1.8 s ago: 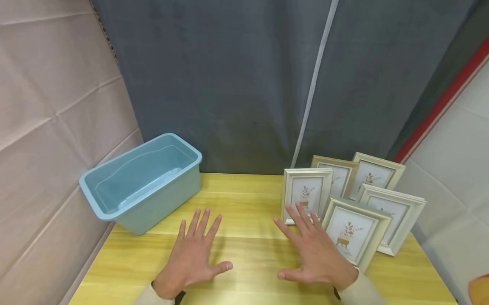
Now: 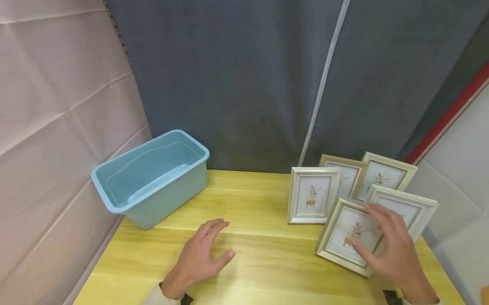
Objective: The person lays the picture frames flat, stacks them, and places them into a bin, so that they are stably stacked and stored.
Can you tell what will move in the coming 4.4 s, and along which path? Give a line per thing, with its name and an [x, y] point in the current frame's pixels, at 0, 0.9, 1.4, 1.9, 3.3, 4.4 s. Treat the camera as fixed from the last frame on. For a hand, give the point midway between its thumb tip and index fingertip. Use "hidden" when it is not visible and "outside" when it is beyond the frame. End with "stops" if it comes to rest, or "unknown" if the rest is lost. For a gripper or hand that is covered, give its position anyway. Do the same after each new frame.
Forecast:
champagne picture frame with grey-green border: [355, 236] [355, 236] [355, 236] [353, 238] [306, 250] [296, 239]
left hand: [230, 239] [246, 242] [251, 241] [258, 245] [280, 233] [273, 241]
right hand: [361, 225] [384, 223] [383, 222] [381, 225] [332, 225] [321, 214]

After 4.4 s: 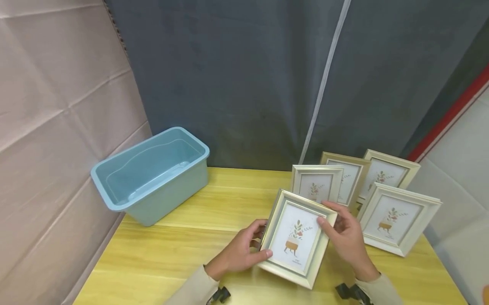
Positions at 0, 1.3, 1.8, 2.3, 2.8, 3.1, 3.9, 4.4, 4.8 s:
champagne picture frame with grey-green border: [296, 238] [280, 226] [277, 228] [270, 242] [264, 246] [261, 249] stops
left hand: [273, 239] [255, 238] [248, 234] [240, 235] [234, 231] [232, 231] [232, 231] [233, 238] [232, 238]
right hand: [323, 213] [310, 208] [307, 216] [297, 232] [290, 242] [288, 243] [288, 243] [289, 242] [295, 233]

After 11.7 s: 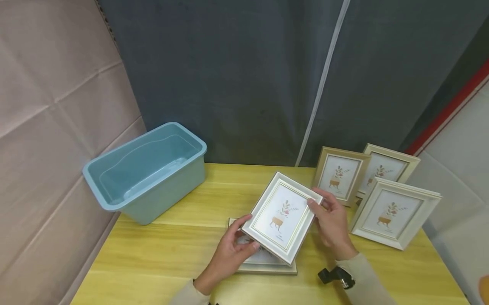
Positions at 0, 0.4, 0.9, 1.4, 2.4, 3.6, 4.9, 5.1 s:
white picture frame with gold trim: [282, 216] [273, 217] [271, 223] [266, 231] [261, 237] stops
left hand: [254, 231] [248, 224] [241, 225] [232, 221] [230, 221] [231, 225] stops
right hand: [312, 196] [305, 206] [301, 212] [296, 222] [289, 230] [293, 228] [356, 202] [369, 198]

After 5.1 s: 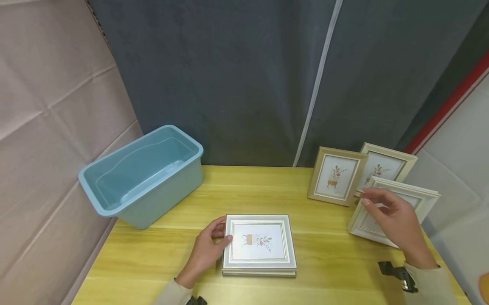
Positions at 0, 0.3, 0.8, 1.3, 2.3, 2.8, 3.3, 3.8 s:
white picture frame with gold trim: [390, 212] [390, 212] [390, 212] [390, 212] [384, 216] [376, 215] [354, 214] [331, 211]
left hand: [229, 228] [229, 228] [229, 228] [230, 229] [229, 228] [231, 228] [229, 226] [241, 217]
right hand: [367, 198] [388, 194] [426, 186] [440, 188] [418, 200] [414, 199] [391, 195] [366, 191]

